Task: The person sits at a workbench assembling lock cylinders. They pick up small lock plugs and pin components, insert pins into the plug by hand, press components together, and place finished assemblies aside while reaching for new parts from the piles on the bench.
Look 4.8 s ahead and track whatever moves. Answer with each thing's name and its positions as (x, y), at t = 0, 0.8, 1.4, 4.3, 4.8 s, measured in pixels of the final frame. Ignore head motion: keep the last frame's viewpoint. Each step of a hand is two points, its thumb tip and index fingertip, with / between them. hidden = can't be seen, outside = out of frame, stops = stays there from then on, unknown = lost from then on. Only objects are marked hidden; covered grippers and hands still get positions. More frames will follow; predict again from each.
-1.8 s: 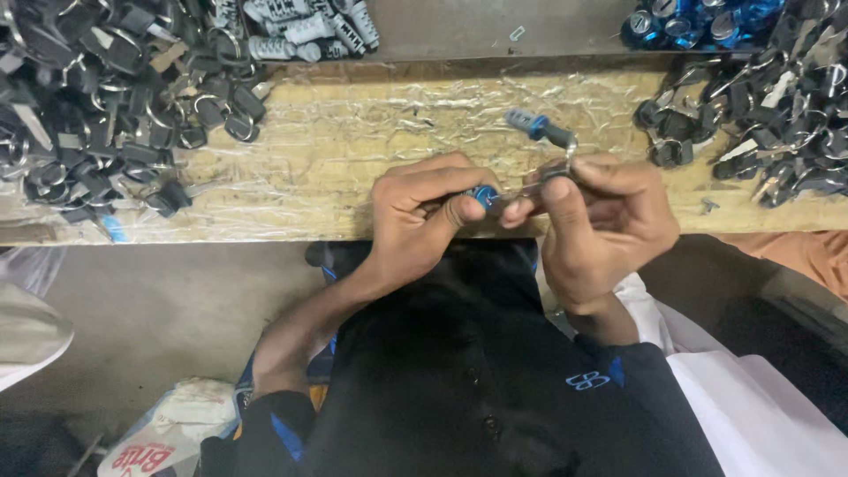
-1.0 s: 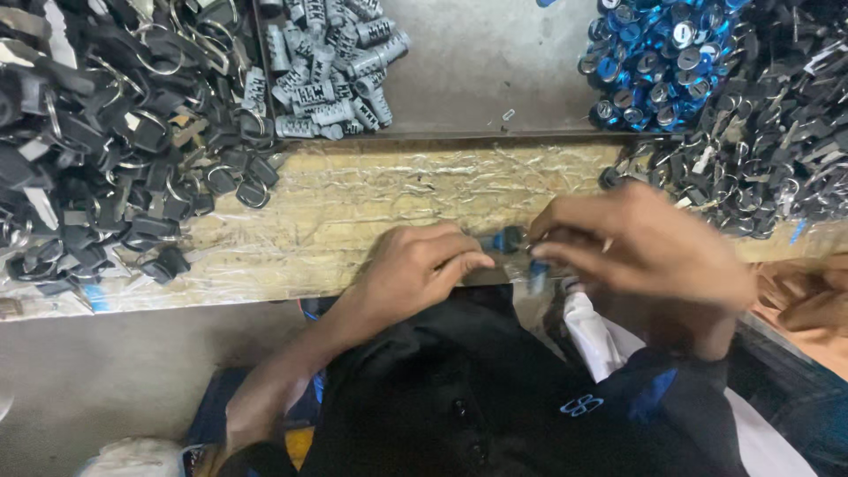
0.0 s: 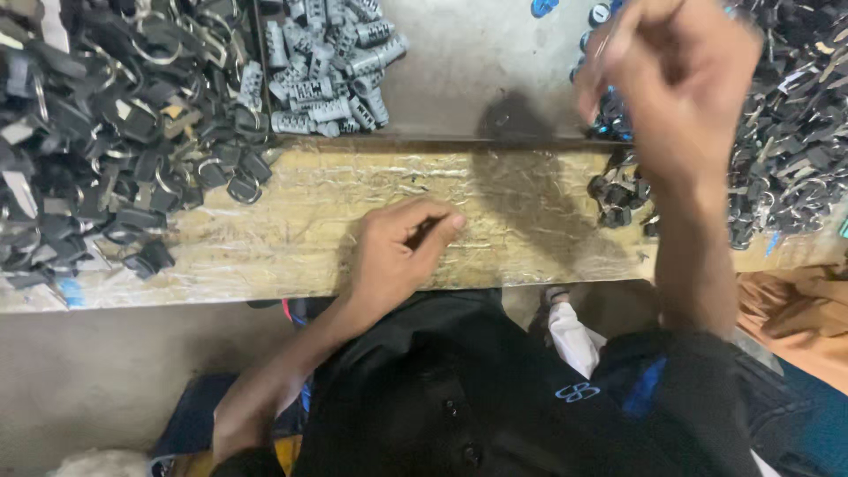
left hand: (464, 221)/(464, 215) (405, 194)/(410, 193) (416, 200)/(415, 204) (384, 160)/(398, 165) (401, 173)/(412, 173)
right hand: (630, 43)/(639, 39) outside unknown

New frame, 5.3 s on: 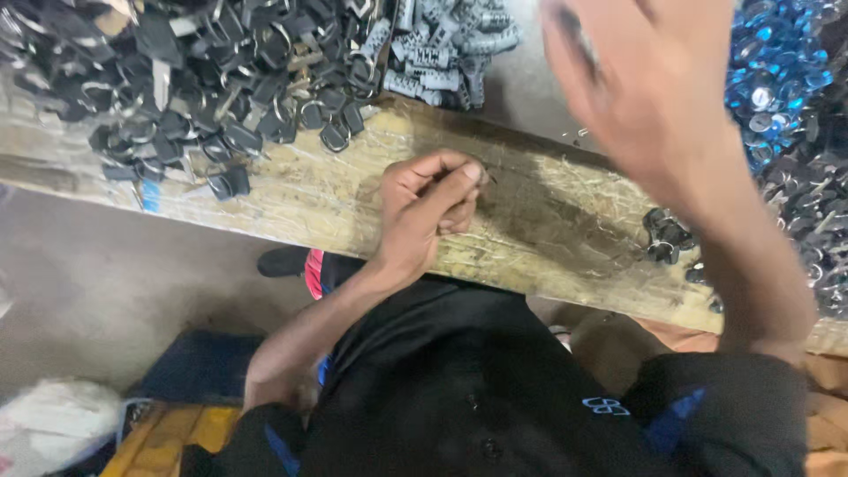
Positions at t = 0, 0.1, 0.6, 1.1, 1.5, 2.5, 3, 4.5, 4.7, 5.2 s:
grey lock plug: hidden hidden hidden hidden hidden (558, 49) (548, 242) (495, 227) (502, 232) (505, 220)
tiny metal pin component: hidden (505, 205) (552, 264) (537, 263) (516, 230) hidden hidden hidden hidden hidden
left hand: (472, 172)/(483, 179) (487, 201)/(497, 204) (537, 257)/(543, 270) (525, 256)/(529, 259) (510, 230)/(517, 226) (474, 184)/(480, 193) (529, 230)/(531, 238) (491, 224)/(493, 216) (498, 231)/(500, 226) (503, 220)/(505, 212)
right hand: (568, 35)/(573, 27) (570, 161)/(579, 162) (552, 274)/(577, 278) (535, 262)/(557, 269) (527, 232)/(533, 214) (579, 60)/(585, 42) (542, 245)/(564, 226) (582, 382)/(561, 370) (661, 109)/(629, 87) (699, 58)/(695, 41)

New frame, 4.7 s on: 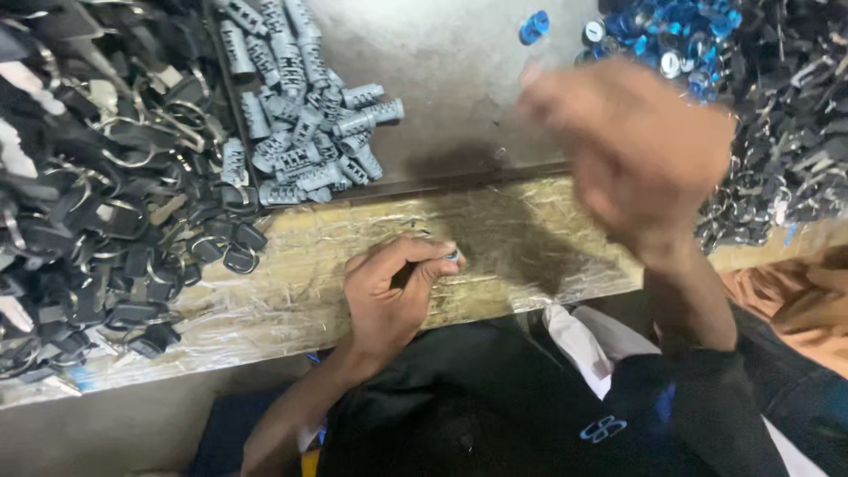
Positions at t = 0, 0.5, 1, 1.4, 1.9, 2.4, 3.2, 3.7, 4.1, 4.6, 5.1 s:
grey lock plug: (452, 256) (448, 246) (435, 234) (487, 293) (507, 320) (450, 274) (457, 284) (451, 219) (456, 217) (447, 210) (447, 210)
blue lock cap: hidden hidden hidden (496, 290) (508, 319) (459, 275) (465, 281) (466, 249) (468, 217) (463, 210) (463, 210)
pair of black keys on a ring: hidden hidden hidden hidden hidden (659, 225) (500, 286) (493, 205) (489, 212) stops
left hand: (448, 255)/(447, 251) (448, 246)/(446, 239) (429, 234)/(430, 228) (484, 290)/(478, 282) (523, 315)/(532, 304) (453, 273)/(457, 262) (456, 287)/(465, 266) (461, 237)/(474, 208) (465, 233)/(460, 221) (491, 281)/(494, 290) (430, 225)/(426, 224)
right hand: (550, 123)/(506, 115) (593, 15)/(581, 1) unknown

